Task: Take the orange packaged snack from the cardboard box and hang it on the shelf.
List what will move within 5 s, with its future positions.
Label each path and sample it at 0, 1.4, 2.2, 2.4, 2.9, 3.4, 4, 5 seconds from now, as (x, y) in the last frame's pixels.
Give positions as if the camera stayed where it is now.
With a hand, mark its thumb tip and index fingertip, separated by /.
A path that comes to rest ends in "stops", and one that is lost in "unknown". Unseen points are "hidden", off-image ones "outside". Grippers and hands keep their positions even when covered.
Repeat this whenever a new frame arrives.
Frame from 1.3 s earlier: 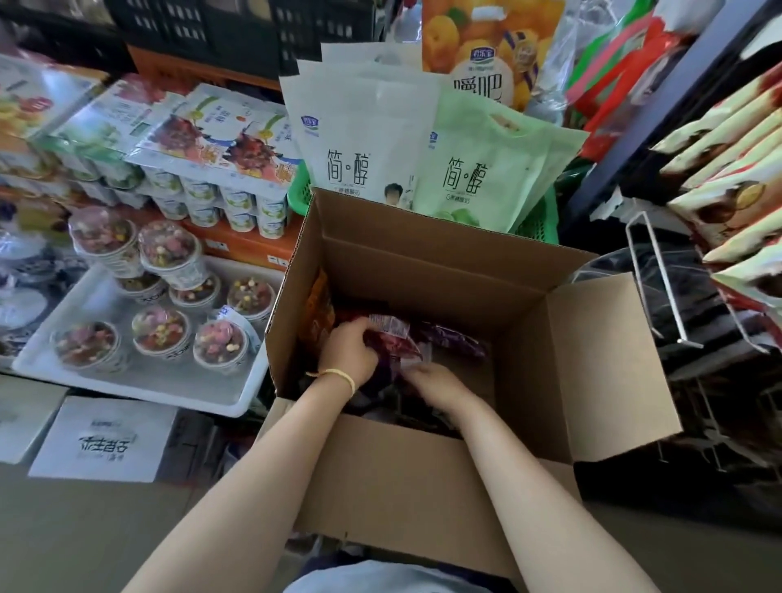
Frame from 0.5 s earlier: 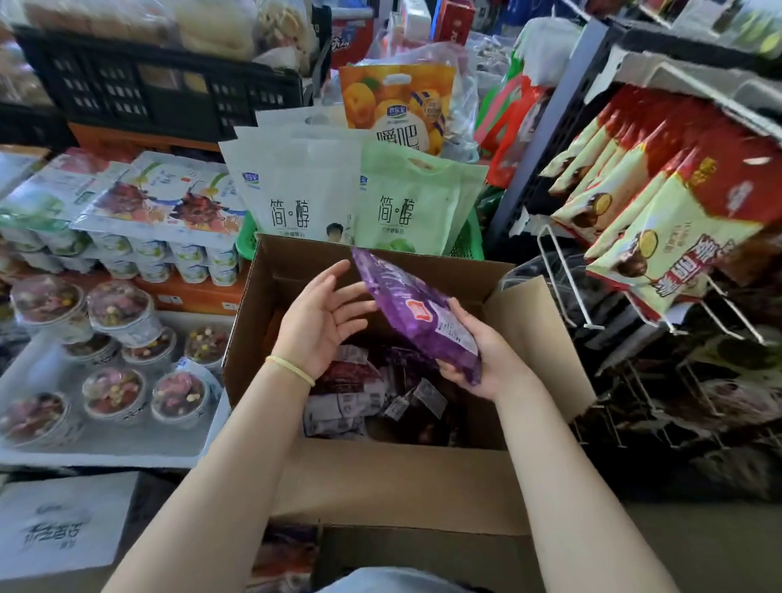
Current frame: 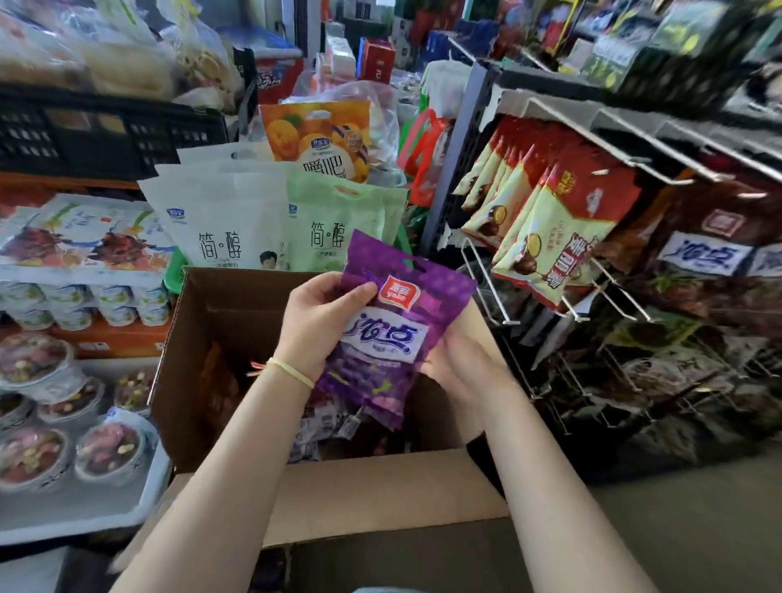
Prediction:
purple grape candy bag: (391, 328) (679, 258) (669, 250) stops
dark red plum candy bag: (368, 432) (368, 432) (368, 432) (368, 432) (368, 432) (368, 432) (360, 430) (337, 364)
left hand: (378, 289)/(373, 285) (744, 218)/(727, 221) (699, 242)/(695, 205) (664, 266)/(677, 267) (385, 362)/(396, 367) (318, 414)/(311, 422) (317, 408)/(311, 415) (293, 361)/(331, 415)
right hand: (419, 300)/(390, 313) outside (779, 244)/(756, 235) (717, 267)/(700, 266) (446, 358)/(430, 366) (348, 424)/(343, 407) (369, 416)/(360, 404) (357, 362)/(356, 362)

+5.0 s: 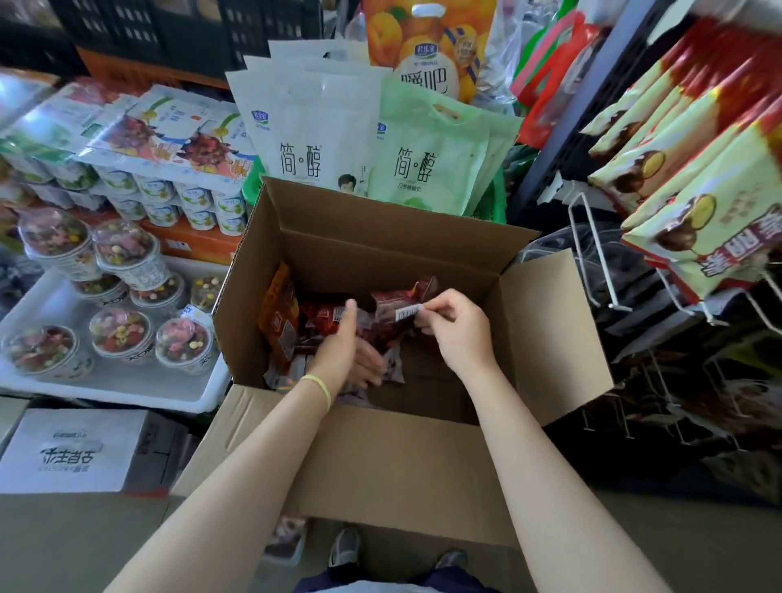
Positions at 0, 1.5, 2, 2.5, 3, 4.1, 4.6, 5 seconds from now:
dark red plum candy bag: (401, 312) (777, 323) outside outside outside outside stops
left hand: (357, 299)/(386, 363) outside outside outside outside (430, 319)/(417, 324) (344, 348)/(340, 353) (341, 336)/(336, 344)
right hand: (423, 314)/(422, 315) outside outside outside outside (493, 362)/(480, 372) (406, 336)/(428, 312) (404, 355)/(420, 332)

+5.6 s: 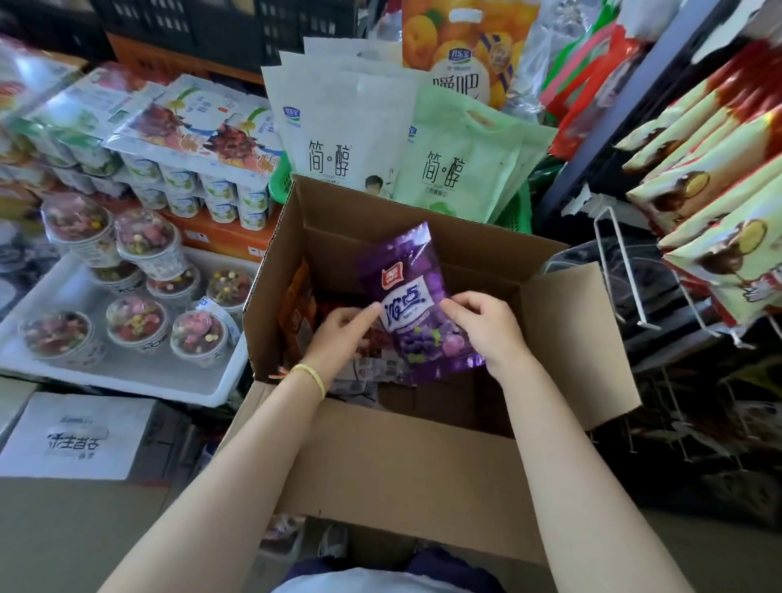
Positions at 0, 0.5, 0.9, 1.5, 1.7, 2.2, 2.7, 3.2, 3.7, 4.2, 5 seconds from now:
purple grape candy bag: (415, 306) (397, 311) (466, 289) outside outside outside outside outside outside stops
orange candy bag: (297, 312) (297, 312) (297, 312) (297, 312) (297, 312) (297, 312) (297, 312) (297, 312) (297, 312) (297, 312) (324, 298)
left hand: (376, 303)/(373, 314) (392, 274)/(398, 293) (465, 251)/(452, 247) outside outside outside outside outside outside (370, 333)/(369, 327) (347, 323)/(341, 311)
right hand: (441, 300)/(438, 308) (449, 302)/(450, 337) (524, 254)/(485, 278) outside outside outside outside outside outside (440, 345)/(420, 352) (380, 343)/(377, 332)

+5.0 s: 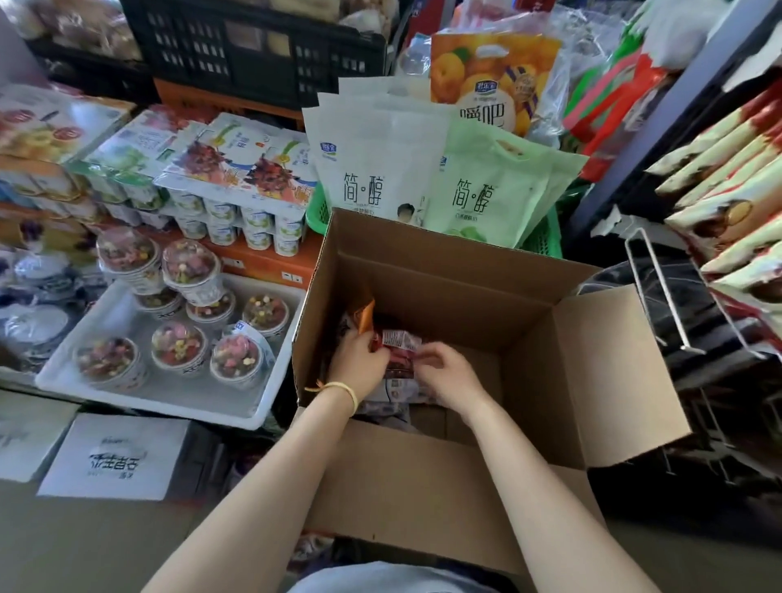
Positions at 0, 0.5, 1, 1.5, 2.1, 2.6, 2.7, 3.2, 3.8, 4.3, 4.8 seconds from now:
orange candy bag: (359, 323) (448, 335) (635, 342) outside outside outside outside outside stops
left hand: (384, 348)/(376, 335) (447, 291)/(445, 264) (665, 289)/(656, 294) outside outside outside outside outside (524, 340)/(534, 348) (399, 357)/(394, 341) (398, 354)/(392, 338)
right hand: (417, 367)/(413, 356) (466, 320)/(460, 311) (766, 302)/(702, 285) outside outside outside outside outside (587, 372)/(571, 382) (433, 371)/(435, 355) (427, 370)/(422, 361)

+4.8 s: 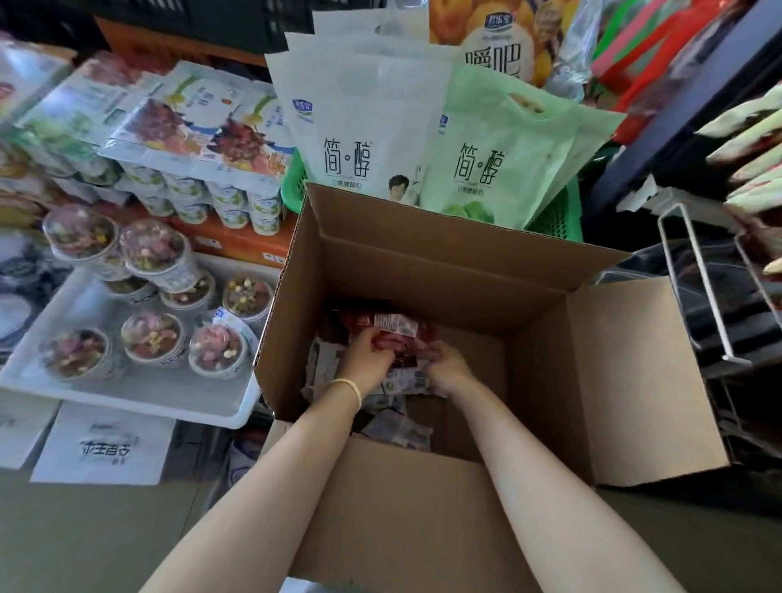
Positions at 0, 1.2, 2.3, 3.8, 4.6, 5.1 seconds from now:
red strawberry candy bag: (391, 333) (678, 341) outside outside stops
dark red plum candy bag: (348, 311) (348, 311) (348, 311) hidden (375, 333) (418, 333)
left hand: (391, 349)/(385, 329) (739, 317)/(709, 297) outside (534, 385)/(546, 396) (369, 345)/(379, 352) (395, 329)/(412, 326)
right hand: (424, 363)/(419, 352) outside/(711, 322) outside (617, 416)/(608, 433) (436, 370)/(428, 377) (440, 349)/(445, 308)

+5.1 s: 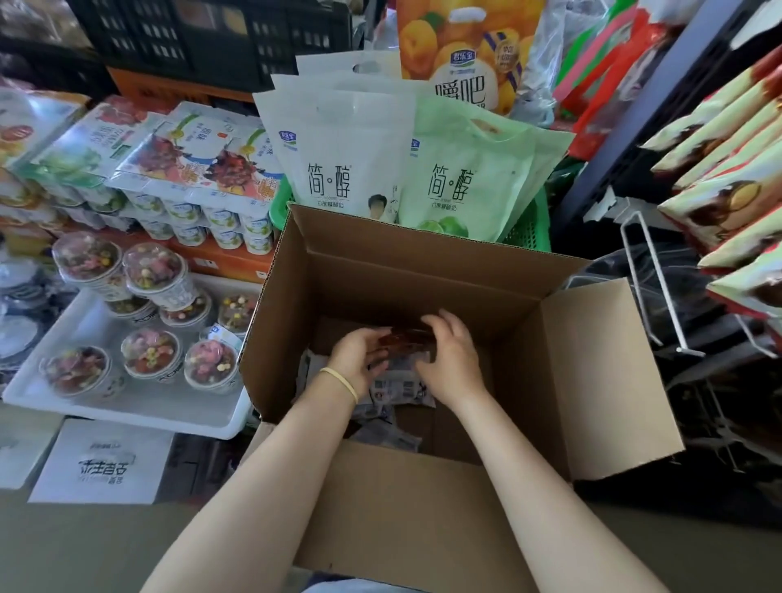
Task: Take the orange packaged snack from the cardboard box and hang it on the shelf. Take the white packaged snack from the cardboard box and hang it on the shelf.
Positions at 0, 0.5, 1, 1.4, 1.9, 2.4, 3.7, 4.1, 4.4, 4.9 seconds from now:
dark red plum candy bag: (403, 342) (446, 318) (503, 270) (742, 269) outside outside outside outside hidden hidden
white snack packet: (401, 383) (401, 383) (401, 383) (401, 383) (401, 383) (401, 383) (401, 383) (401, 383) (387, 377) (386, 377)
left hand: (377, 336)/(393, 333) (401, 309)/(371, 312) (506, 239)/(508, 247) outside outside outside outside (508, 371)/(530, 383) (370, 375)/(376, 380) (364, 371)/(363, 375)
right hand: (420, 354)/(424, 316) (474, 304)/(481, 306) (622, 313)/(591, 324) outside outside outside outside (622, 394)/(602, 403) (420, 382)/(414, 370) (404, 385)/(402, 387)

